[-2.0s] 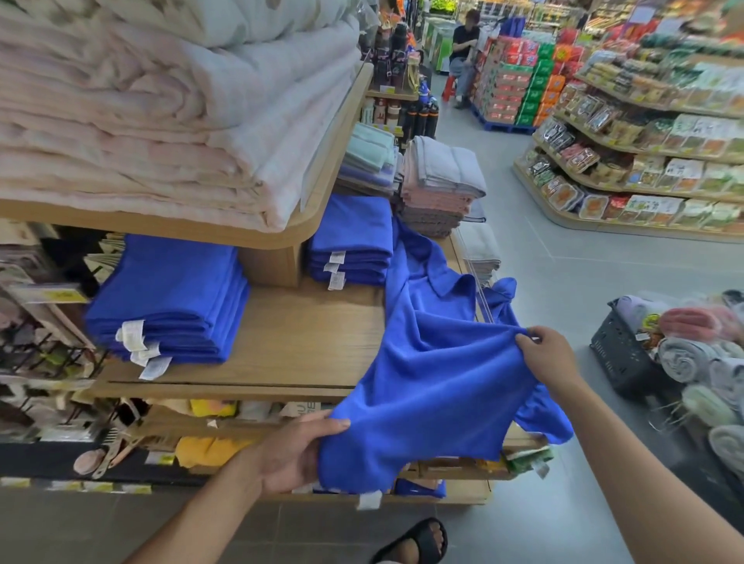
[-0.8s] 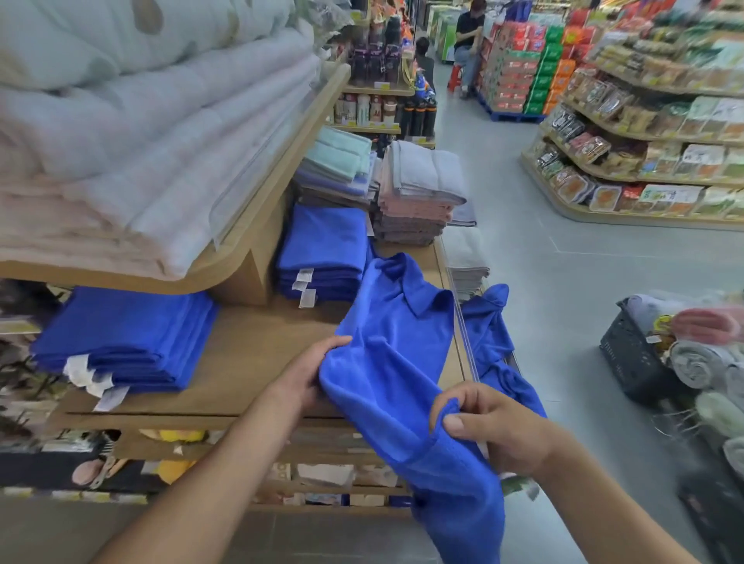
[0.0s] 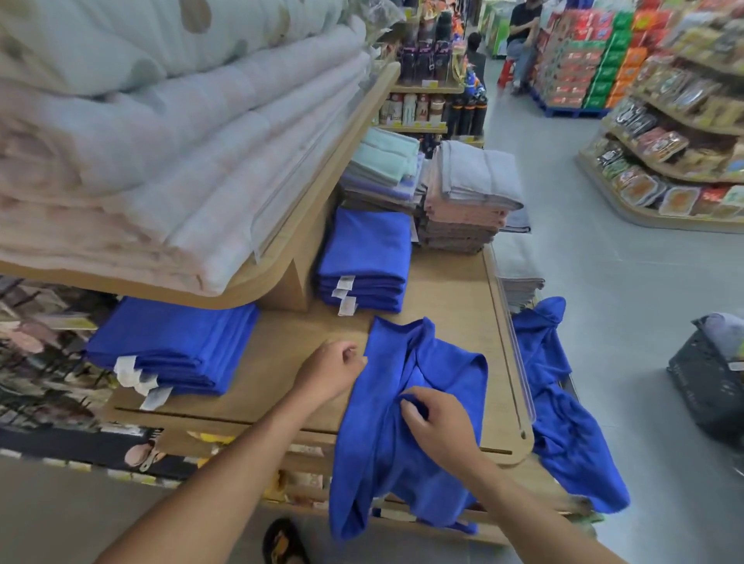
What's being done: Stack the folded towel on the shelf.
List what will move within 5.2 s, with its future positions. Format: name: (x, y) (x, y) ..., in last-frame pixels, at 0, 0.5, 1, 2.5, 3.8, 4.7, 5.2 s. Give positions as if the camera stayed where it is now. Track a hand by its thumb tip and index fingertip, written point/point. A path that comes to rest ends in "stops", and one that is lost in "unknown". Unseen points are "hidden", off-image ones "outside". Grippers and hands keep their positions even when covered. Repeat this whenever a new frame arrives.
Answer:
blue towel: (395, 419) (402, 421) (410, 449) (411, 442) (449, 155) (432, 152) (420, 167)
left hand: (363, 359)/(358, 360) (383, 345)/(387, 339) (405, 384)/(413, 387) (409, 362)/(393, 389) outside outside outside
right hand: (409, 401)/(408, 414) (411, 400)/(406, 395) (411, 403)/(409, 396) (416, 380)/(426, 376) (556, 209)/(549, 221) (555, 186)/(556, 167) (504, 194)/(474, 191)

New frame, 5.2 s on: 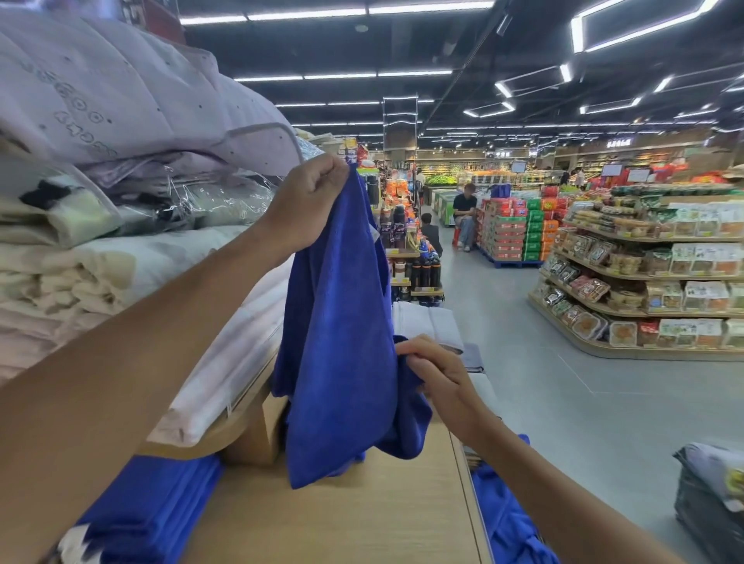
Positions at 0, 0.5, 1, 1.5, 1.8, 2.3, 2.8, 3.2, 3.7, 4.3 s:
blue towel: (346, 343) (372, 355) (399, 451) (386, 493) (356, 510) outside (344, 557) (348, 562) (338, 557) outside
left hand: (346, 164)/(351, 188) (318, 202)/(319, 220) (293, 303)/(299, 311) (269, 390)/(278, 391) (187, 426)/(203, 427) (209, 523)/(219, 526) (242, 441)/(247, 444) (259, 467)/(265, 454) outside outside
right hand: (409, 356)/(387, 355) (471, 357)/(480, 355) (508, 364)/(528, 380) (526, 403)/(542, 421) (537, 437)/(530, 429) (473, 526)/(465, 529) (440, 443)/(437, 447) (413, 459)/(431, 441) outside/(358, 529) outside/(359, 532)

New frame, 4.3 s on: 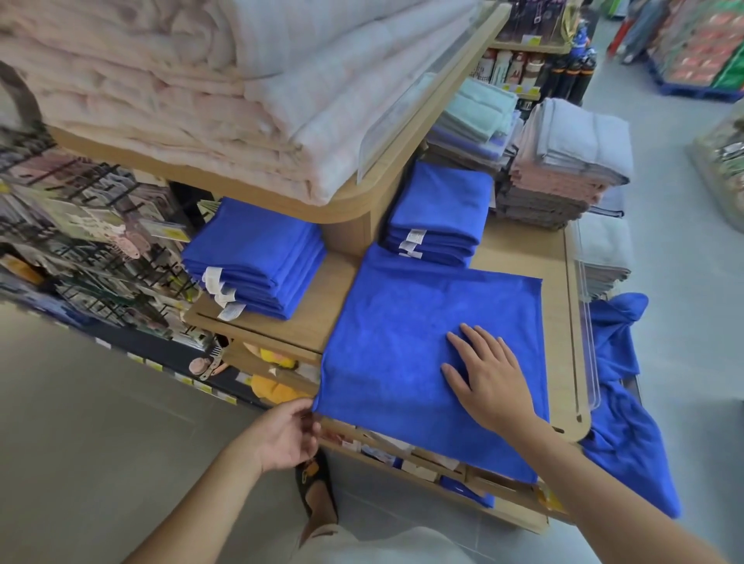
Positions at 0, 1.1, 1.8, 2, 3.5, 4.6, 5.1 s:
blue towel: (430, 355) (430, 354) (444, 355) (441, 353) (456, 312) (447, 351) (443, 350)
left hand: (320, 406)/(324, 416) (310, 417)/(313, 416) (381, 353)/(377, 318) (382, 344)/(378, 322) (369, 202)/(369, 200) (417, 329)/(410, 296) (414, 330)/(398, 294)
right hand: (448, 363)/(454, 334) (448, 364)/(453, 336) (477, 365)/(489, 332) (480, 363)/(487, 338) (578, 247)/(583, 248) (436, 333)/(447, 307) (491, 345)/(523, 319)

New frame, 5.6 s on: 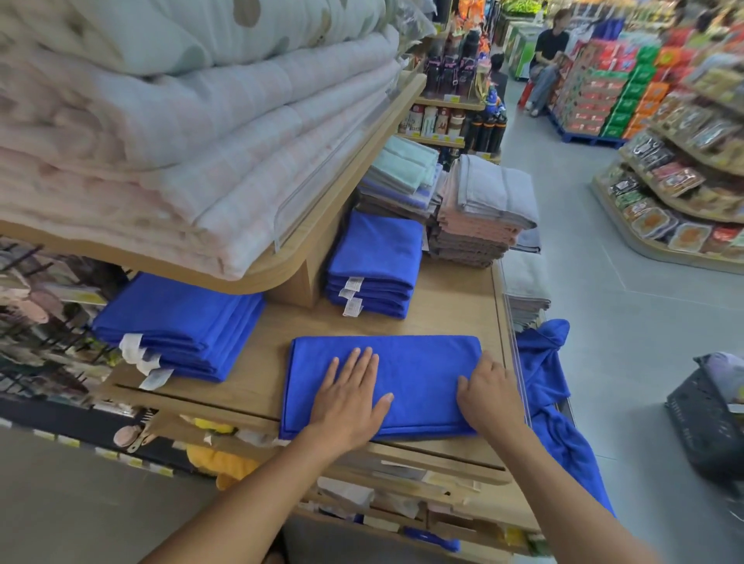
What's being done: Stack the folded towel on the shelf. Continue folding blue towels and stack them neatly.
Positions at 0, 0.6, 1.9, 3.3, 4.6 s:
blue towel: (389, 386) (397, 385) (335, 382) (397, 234) (379, 242)
blue towel: (556, 413) (556, 413) (556, 413) (556, 413) (559, 398)
left hand: (388, 391)/(372, 350) (391, 395)/(371, 353) (321, 364)/(313, 334) (362, 242)/(364, 240) (444, 389)/(445, 367)
right hand: (468, 377)/(486, 365) (456, 354)/(459, 368) (332, 376)/(344, 343) (416, 216)/(415, 216) (536, 446)/(529, 440)

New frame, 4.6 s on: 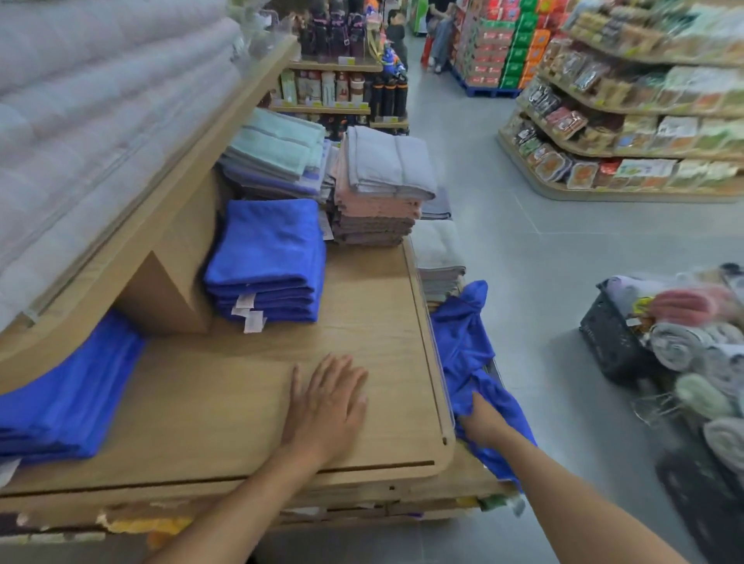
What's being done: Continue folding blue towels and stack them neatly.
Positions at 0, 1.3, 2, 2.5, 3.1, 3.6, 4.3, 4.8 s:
blue towel: (474, 378) (547, 401) (313, 503) (273, 483) (320, 417) (330, 414) (334, 427) (340, 467)
left hand: (363, 393)/(364, 367) (392, 364)/(408, 368) (295, 399)/(312, 393) (256, 435)/(267, 412) (258, 428)/(270, 431) (280, 409)/(293, 400) (275, 391)/(287, 394) (273, 357)/(302, 356)
right hand: (467, 418)/(460, 413) (488, 336)/(508, 347) (403, 403)/(406, 360) (447, 212)/(437, 213) (326, 316)/(321, 309) (272, 497)/(285, 439) (350, 425)/(342, 422) (333, 499)/(332, 517)

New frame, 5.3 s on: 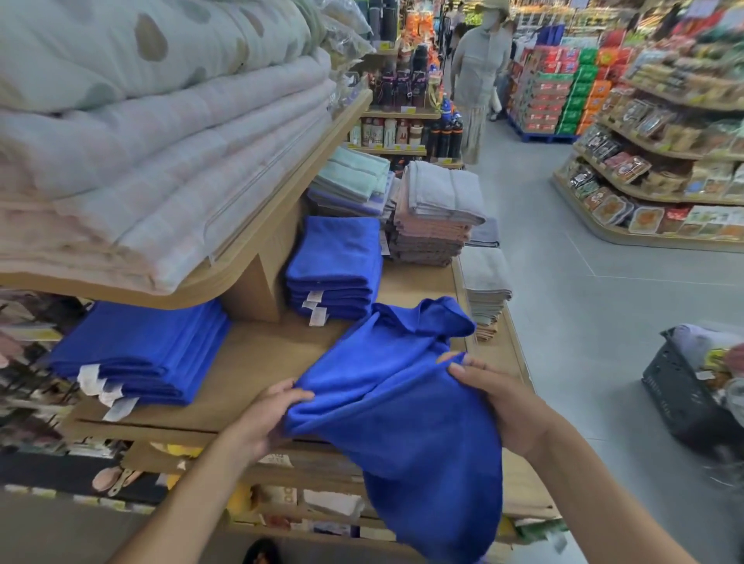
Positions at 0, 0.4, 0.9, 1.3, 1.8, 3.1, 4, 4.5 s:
blue towel: (413, 413) (352, 419) (367, 421) (355, 425) (370, 436) (382, 264) (364, 356) (341, 463)
left hand: (317, 399)/(319, 394) (288, 391)/(279, 392) (371, 343)/(375, 341) (364, 324)/(370, 328) (379, 327)/(382, 345) (352, 32)/(365, 39) (108, 201)/(141, 211) (231, 367)/(236, 371)
right hand: (447, 376)/(437, 375) (389, 391)/(397, 405) (394, 393)/(384, 397) (388, 374)/(376, 373) (375, 332)/(384, 339) (492, 283)/(525, 290) (592, 258)/(592, 248) (458, 415)/(456, 406)

